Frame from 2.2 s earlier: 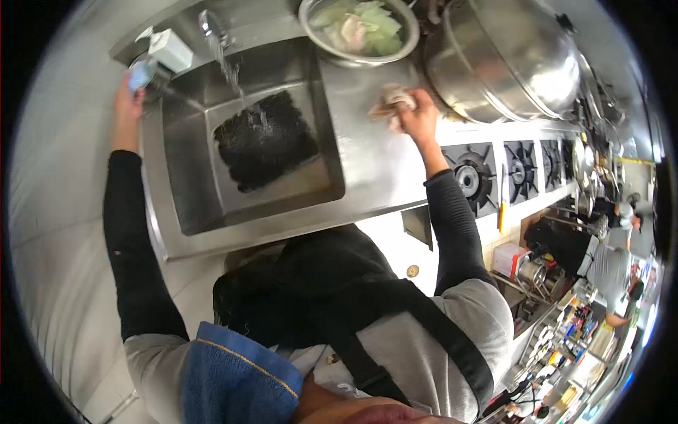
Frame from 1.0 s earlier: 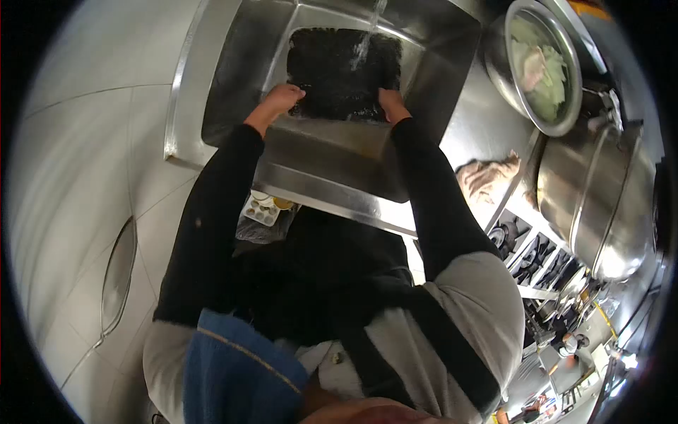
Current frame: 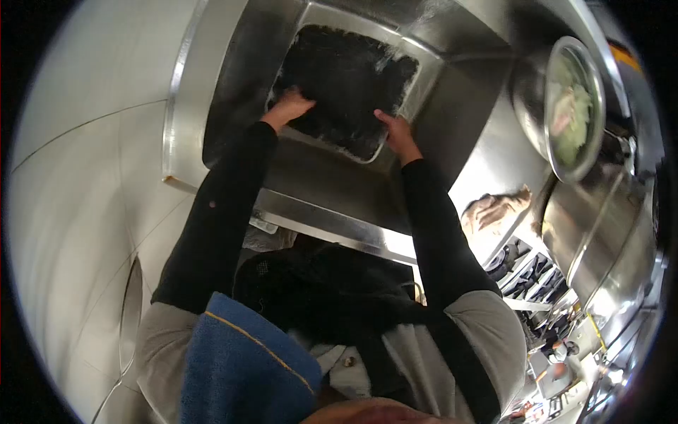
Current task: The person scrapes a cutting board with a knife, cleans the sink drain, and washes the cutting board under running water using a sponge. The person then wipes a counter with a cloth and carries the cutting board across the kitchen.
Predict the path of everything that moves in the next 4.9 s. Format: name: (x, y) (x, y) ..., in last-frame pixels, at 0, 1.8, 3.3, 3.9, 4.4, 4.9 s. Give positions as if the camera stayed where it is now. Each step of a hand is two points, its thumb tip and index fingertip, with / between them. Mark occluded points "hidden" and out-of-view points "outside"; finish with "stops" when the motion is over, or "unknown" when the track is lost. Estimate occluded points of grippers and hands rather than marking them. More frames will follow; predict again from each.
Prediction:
white cutting board with a blackened side: (344, 90) (350, 116) (561, 233) (557, 211) (561, 226) (580, 315)
left hand: (320, 106)/(308, 94) (352, 97)/(346, 90) unknown
right hand: (379, 109)/(378, 112) (379, 123)/(382, 117) (573, 308)/(587, 290) (571, 288)/(576, 279) (568, 293)/(573, 279) (558, 354)/(569, 330)

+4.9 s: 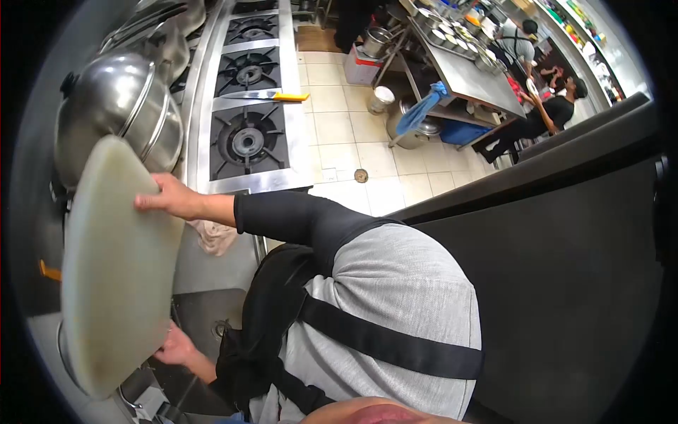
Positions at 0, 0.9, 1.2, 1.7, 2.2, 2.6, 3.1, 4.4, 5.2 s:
white cutting board with a blackened side: (119, 265) (428, 138) (462, 139) (455, 101) (458, 90) (456, 84) stops
pale yellow-green cloth: hidden (549, 203) (549, 203) (549, 203) (549, 203) (549, 203) (549, 203) (460, 84) (474, 65)
left hand: (151, 347)/(142, 329) (416, 71)/(431, 69) (453, 69)/(460, 67) (446, 50)/(444, 55) (451, 62)/(450, 58) (455, 64)/(455, 59) (510, 81)/(513, 77) (456, 87)/(446, 84) (457, 88)/(450, 82)
right hand: (137, 204)/(132, 194) (430, 120)/(429, 116) (469, 139)/(457, 120) (480, 104)/(475, 108) (481, 99)/(476, 101) (499, 141)/(498, 146) (539, 182)/(538, 184) (465, 85)/(463, 81) (472, 63)/(471, 63)

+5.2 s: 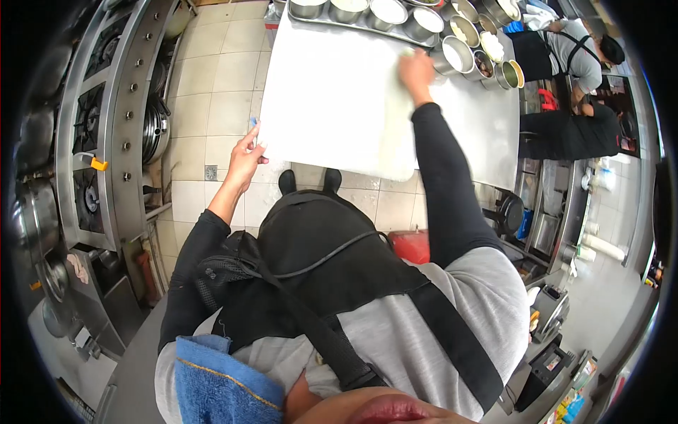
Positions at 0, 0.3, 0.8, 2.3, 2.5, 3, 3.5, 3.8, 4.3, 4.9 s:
white cutting board with a blackened side: (339, 101) (339, 101) (339, 101) (339, 101) (343, 104) (287, 109) (113, 131) (59, 181) (64, 289) (90, 323)
pale yellow-green cloth: (409, 61) (314, 51) (282, 135) (458, 112) (458, 113) (458, 113) hidden hidden hidden hidden
left hand: (264, 145)/(261, 125) (268, 147)/(262, 127) (271, 148)/(264, 130) (267, 156)/(267, 152) (269, 161)/(268, 153) (192, 193)/(201, 172) (82, 205)/(93, 194) (59, 246)/(69, 234) (85, 329)/(88, 320) (85, 344)/(84, 345)
right hand: (395, 57)/(396, 55) (324, 56)/(315, 46) (287, 163)/(276, 145) (459, 119)/(458, 126) (433, 139)/(425, 140) (371, 173)/(372, 145) (121, 177)/(129, 159) (59, 198)/(59, 183) (58, 293)/(58, 294) (85, 326)/(87, 324)

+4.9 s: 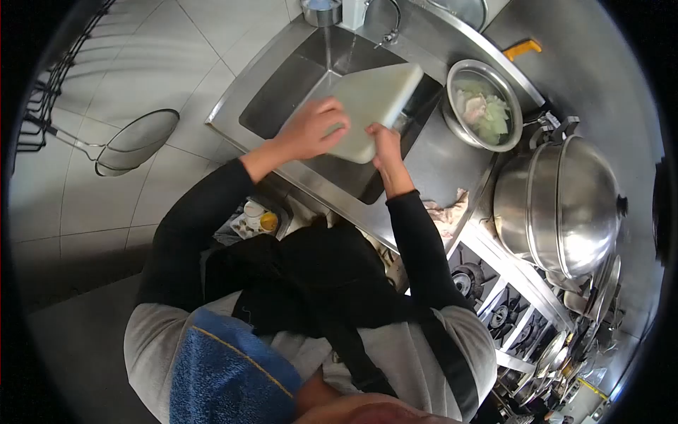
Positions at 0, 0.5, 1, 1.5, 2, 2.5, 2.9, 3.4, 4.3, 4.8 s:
white cutting board with a blackened side: (360, 108) (350, 127) (347, 125) (338, 125) stops
blue and green sponge: (321, 4) (321, 4) (321, 4) (328, 2) (337, 28) (346, 59) (374, 98) (337, 107) (318, 116) (309, 141)
left hand: (343, 128)/(346, 120) (361, 90)/(367, 77) (377, 57)/(367, 45) (325, 3)/(324, 1) outside (340, 48)/(343, 52) (273, 79)/(270, 61) (275, 74)/(274, 57) (272, 80)/(269, 61) (271, 79)/(270, 61)
right hand: (370, 129)/(367, 124) (358, 141)/(362, 143) (366, 132)/(366, 133) (339, 23)/(338, 23) (351, 22)/(348, 21) (369, 50)/(363, 53) (364, 96)/(373, 101) (335, 112)/(342, 106) (320, 123)/(323, 114) (311, 148)/(306, 142)

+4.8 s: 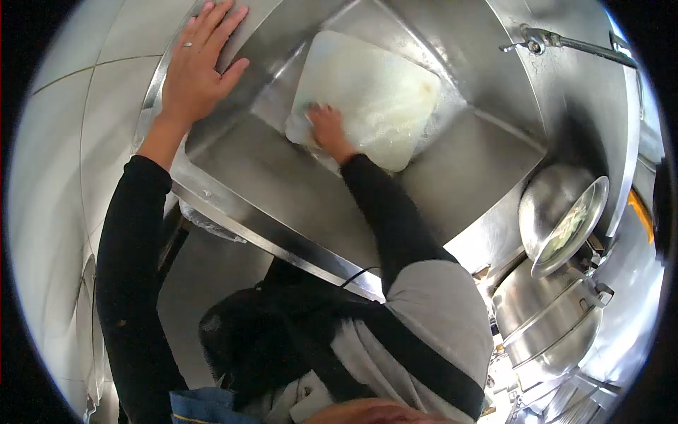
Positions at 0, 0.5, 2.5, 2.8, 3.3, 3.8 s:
blue and green sponge: (312, 110) (337, 24) (405, 146) (424, 135) (545, 134) (500, 95)
curved chrome faucet: (577, 46) (577, 46) (577, 46) (577, 46) (577, 46) (609, 69)
left hand: (243, 59)/(240, 7) (238, 62)/(240, 10) (249, 57)/(258, 14) (285, 38)/(299, 9) (569, 65)/(536, 67) (547, 94)/(524, 53)
right hand: (315, 123)/(309, 112) (331, 44)/(326, 35) (387, 154)/(390, 155) (419, 131)/(424, 123) (531, 132)/(535, 117) unknown

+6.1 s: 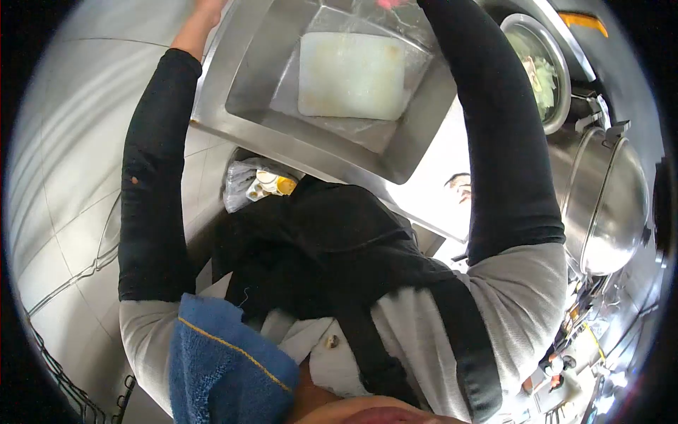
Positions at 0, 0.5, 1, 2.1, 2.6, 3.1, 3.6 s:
left hand: outside outside outside (414, 22)/(414, 21) (431, 4)/outside (333, 20)/(334, 9) (251, 55)/(237, 33)
right hand: outside outside outside (366, 42)/(355, 49) outside outside (356, 55)/(369, 44)

